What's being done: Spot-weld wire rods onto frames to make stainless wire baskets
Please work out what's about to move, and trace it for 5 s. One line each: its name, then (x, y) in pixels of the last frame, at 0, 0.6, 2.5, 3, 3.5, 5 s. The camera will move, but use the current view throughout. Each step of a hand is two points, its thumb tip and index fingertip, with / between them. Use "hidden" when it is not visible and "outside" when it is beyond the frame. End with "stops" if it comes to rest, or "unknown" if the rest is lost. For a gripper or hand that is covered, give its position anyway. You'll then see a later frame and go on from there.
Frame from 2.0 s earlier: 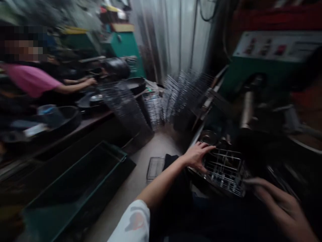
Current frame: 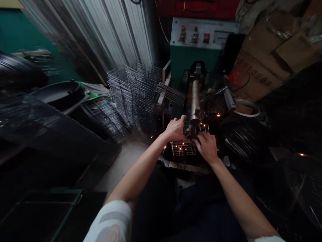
welded wire basket: (187, 141) (189, 135) (125, 185) (127, 182) (137, 186) (137, 186)
narrow wire frame: hidden hidden hidden hidden (155, 99) (138, 155)
left hand: (190, 142)/(186, 119) (178, 120)/(178, 121) (132, 175)/(128, 176) (137, 171)/(135, 170) (151, 100)/(150, 98) (136, 161)/(136, 159)
right hand: (196, 138)/(196, 137) (200, 117)/(200, 118) unknown

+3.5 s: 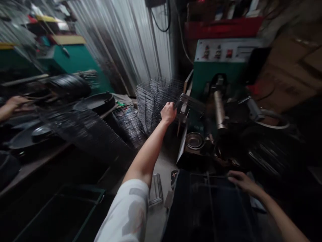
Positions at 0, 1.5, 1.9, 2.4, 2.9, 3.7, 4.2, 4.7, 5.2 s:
wire basket grid: hidden (211, 195) (222, 212) (231, 223) (237, 224) (229, 219) (238, 225) stops
narrow wire frame: (179, 108) (161, 159) hidden hidden hidden hidden hidden hidden hidden
thin rectangular wire frame: hidden (258, 100) outside (251, 207) (243, 218) (231, 221) (224, 207) (235, 171) hidden
left hand: (175, 109)/(173, 106) (159, 165)/(158, 163) (195, 187)/(197, 184) (204, 187)/(202, 183) (204, 196)/(201, 197) (200, 206)/(200, 189) (188, 199)/(188, 177) unknown

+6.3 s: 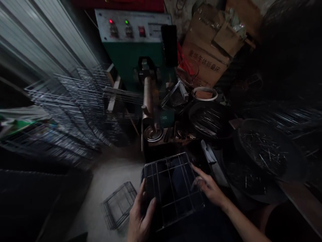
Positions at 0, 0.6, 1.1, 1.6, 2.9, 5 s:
wire basket grid: (172, 190) (173, 189) (174, 189) (177, 194) (176, 187) (181, 175)
rectangular wire rim: hidden (209, 120) (224, 110) (187, 186) (177, 188) hidden
right hand: (198, 177)/(191, 165) (210, 126)/(209, 126) (235, 101)/(237, 99) (195, 142)/(196, 145) (195, 173)/(190, 162) (252, 148)/(253, 147)

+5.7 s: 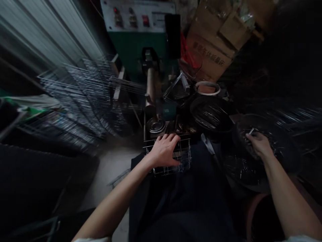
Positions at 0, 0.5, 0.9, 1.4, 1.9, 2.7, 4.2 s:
wire basket grid: (170, 155) (159, 154) (145, 142) (152, 152) (165, 172) (165, 172) (167, 173)
bunch of short wire rods: (232, 145) (202, 152) (171, 145) (188, 142) (199, 169) (199, 176) (203, 182)
left hand: (179, 163)/(180, 141) (167, 160)/(171, 139) (154, 153)/(156, 132) (157, 147)/(160, 130) (164, 147)/(163, 145) (157, 143)/(157, 144) (162, 150)/(166, 147)

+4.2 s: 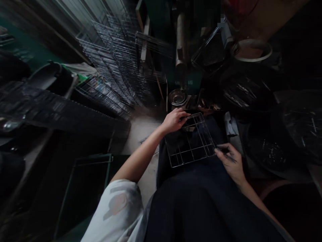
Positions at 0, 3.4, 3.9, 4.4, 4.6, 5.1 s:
wire basket grid: (189, 140) (168, 124) (167, 125) (176, 120) (175, 116) (175, 113)
bunch of short wire rods: (225, 153) hidden hidden (204, 121) (200, 119) (190, 113)
left hand: (186, 119)/(190, 116) (175, 122)/(177, 102) (172, 123)/(175, 103) (172, 125)/(176, 104) (174, 124)/(176, 104) (173, 121)/(176, 102)

